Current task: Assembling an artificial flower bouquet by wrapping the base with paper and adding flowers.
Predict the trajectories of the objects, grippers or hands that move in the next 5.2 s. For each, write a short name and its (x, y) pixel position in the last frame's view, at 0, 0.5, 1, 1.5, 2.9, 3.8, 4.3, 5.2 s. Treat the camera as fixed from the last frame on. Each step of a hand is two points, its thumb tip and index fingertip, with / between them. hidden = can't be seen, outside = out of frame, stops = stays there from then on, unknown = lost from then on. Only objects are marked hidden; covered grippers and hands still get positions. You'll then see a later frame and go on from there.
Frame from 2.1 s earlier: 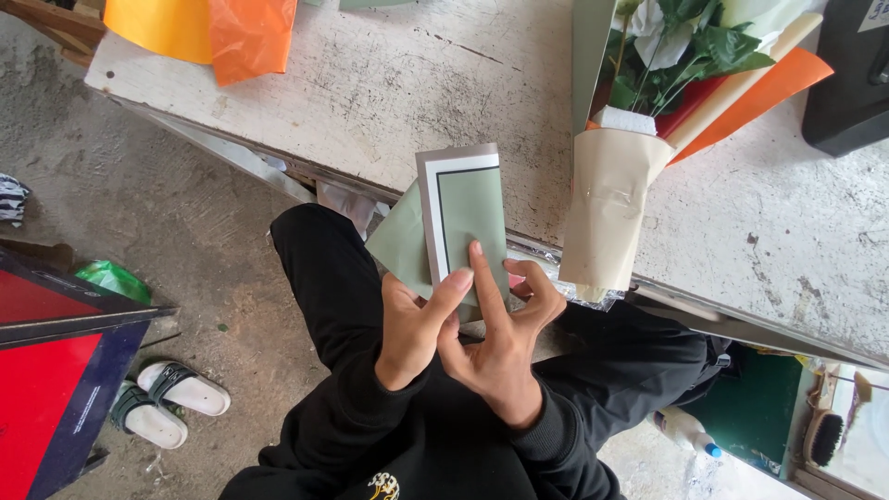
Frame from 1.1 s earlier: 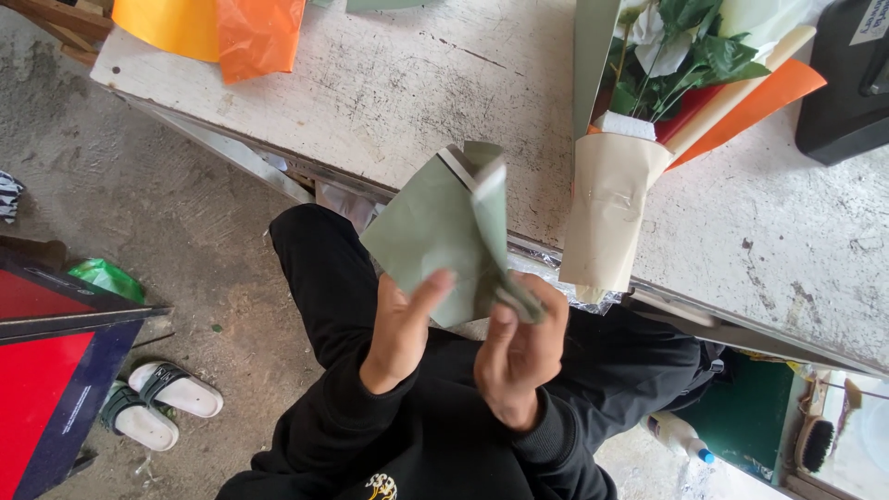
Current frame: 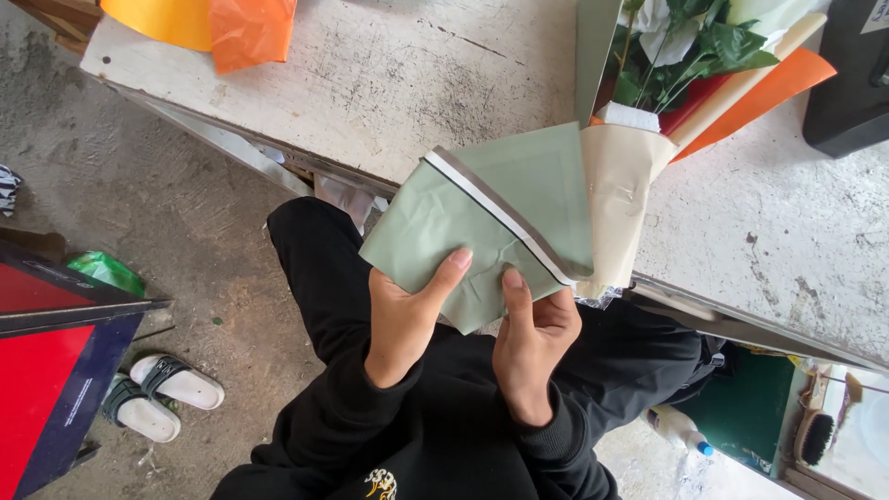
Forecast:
folded green wrapping paper with white border: (483, 222) (488, 225) (486, 223) (501, 227) (447, 254) (443, 259) (509, 299) (543, 285)
left hand: (474, 255)/(457, 234) (463, 259)/(450, 230) (463, 254)/(449, 219) (479, 264)/(465, 236) (435, 285)/(463, 288) (474, 293)/(474, 268) (509, 327)/(530, 298) (518, 352)/(529, 341)
right hand: (512, 267)/(523, 254) (539, 264)/(535, 251) (535, 261)/(533, 246) (542, 262)/(540, 252) (478, 298)/(489, 282) (532, 324)/(502, 296) (577, 346)/(566, 258) (620, 287)/(597, 251)

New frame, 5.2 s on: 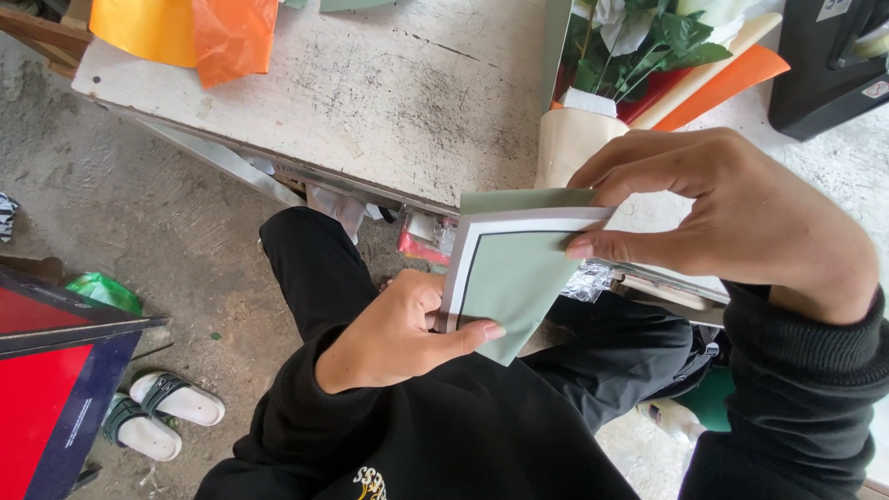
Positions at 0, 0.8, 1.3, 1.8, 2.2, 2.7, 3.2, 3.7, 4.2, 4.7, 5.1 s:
folded green wrapping paper with white border: (517, 267) (518, 254) (544, 245) (539, 246) (541, 245) (540, 248) (536, 232) (532, 307) (573, 259) (559, 224) (566, 251)
left hand: (496, 332)/(508, 323) (498, 311)/(511, 303) (491, 270)/(516, 266) (476, 264)/(495, 238) (479, 264)/(491, 241) (487, 281)/(488, 236) (479, 271)/(471, 213) (463, 287)/(477, 286) (479, 259)/(491, 229) (514, 287)/(520, 264) (538, 302)/(547, 294)
right hand: (586, 262)/(565, 230) (538, 272)/(531, 234) (555, 265)/(556, 237) (566, 252)/(552, 233) (579, 248)/(560, 238) (588, 240)/(554, 241) (587, 240)/(555, 241) (569, 314)/(565, 296) (597, 280)/(621, 255) (605, 229)/(596, 222) (625, 235)/(606, 220)

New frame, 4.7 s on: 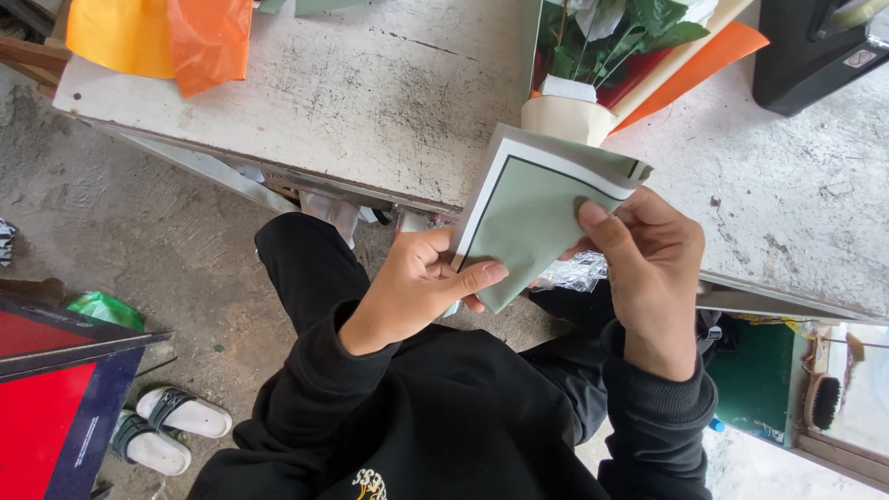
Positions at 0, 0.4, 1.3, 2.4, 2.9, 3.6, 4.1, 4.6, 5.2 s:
folded green wrapping paper with white border: (542, 208) (551, 236) (580, 95) (589, 119) (589, 120) (580, 120) stops
left hand: (500, 275)/(507, 252) (523, 288)/(534, 280) (563, 146)/(507, 53) (574, 148)/(581, 115) (570, 167)/(586, 130) (561, 170)/(580, 130) (561, 170)/(580, 129) stops
right hand: (588, 210)/(580, 205) (610, 217)/(591, 203) (591, 86)/(587, 93) (612, 94)/(620, 96) (611, 98)/(650, 93) (617, 94)/(633, 92) (627, 79)/(619, 102) (626, 81)/(647, 90) (618, 126)/(617, 143)

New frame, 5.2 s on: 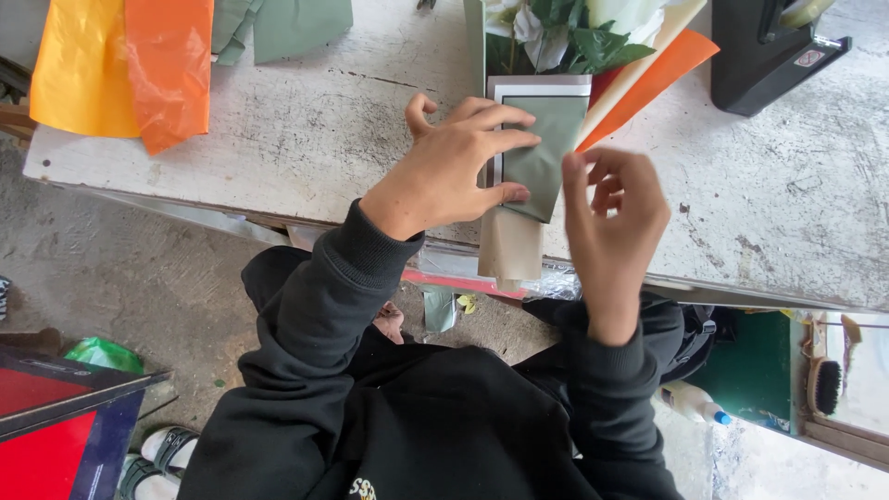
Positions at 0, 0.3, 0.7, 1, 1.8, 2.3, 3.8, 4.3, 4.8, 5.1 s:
left hand: (530, 198)/(538, 148) (529, 192)/(536, 152) (522, 195)/(534, 150) (515, 180)/(534, 152) (492, 174)/(540, 176) (488, 166)/(534, 173) (479, 164)/(536, 173) (485, 170)/(537, 169) (491, 173)/(540, 168) (484, 164)/(538, 167)
right hand: (572, 153)/(574, 168) (536, 192)/(538, 183) (547, 186)/(554, 170) (546, 188)/(550, 170) (547, 186)/(552, 180) (552, 189)/(547, 181) unknown

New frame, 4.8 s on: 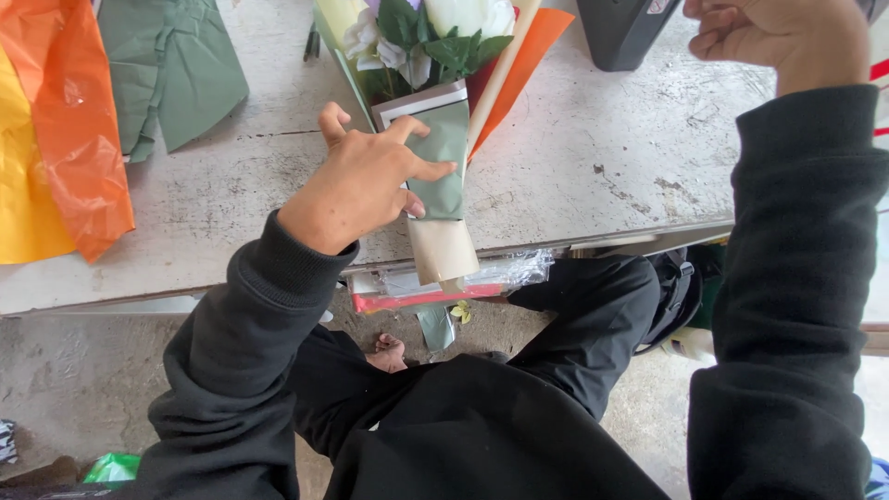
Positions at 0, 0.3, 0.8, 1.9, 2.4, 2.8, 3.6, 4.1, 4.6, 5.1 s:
piece of clear tape: hidden (657, 7) hidden (472, 182) (470, 181) (463, 179) (466, 188) (461, 188) hidden hidden
left hand: (405, 193)/(449, 176) (396, 187)/(447, 176) (388, 187)/(446, 178) (390, 189)/(448, 176) (397, 192)/(448, 176) (398, 193)/(446, 175) (408, 190)/(455, 185) stops
right hand: (690, 12)/(685, 3) (660, 16)/(665, 20) (636, 45)/(634, 64) (466, 176)/(471, 194) (456, 173)/(475, 198) (449, 171)/(483, 203) (460, 185)/(479, 198) (470, 183)/(472, 191) (468, 185)/(470, 188) (480, 175)/(475, 182)

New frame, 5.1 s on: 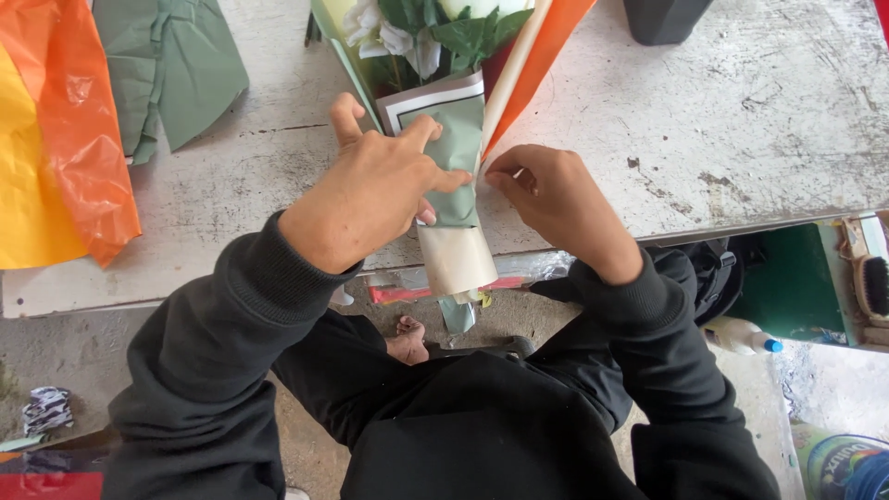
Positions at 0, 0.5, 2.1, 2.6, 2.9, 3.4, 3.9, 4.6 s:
folded green wrapping paper with white border: (447, 149) (442, 149) (519, 150) stops
artificial flower bouquet in cream and orange wrap: (435, 76) (431, 75) (406, 122) (406, 117) (407, 116) (408, 110) (407, 113) (401, 113)
left hand: (416, 195)/(462, 184) (389, 191)/(464, 172) (494, 171)/(512, 122) (494, 177)/(511, 123) stops
right hand: (495, 175)/(489, 182) (504, 197)/(503, 187) (657, 68)/(657, 61) unknown

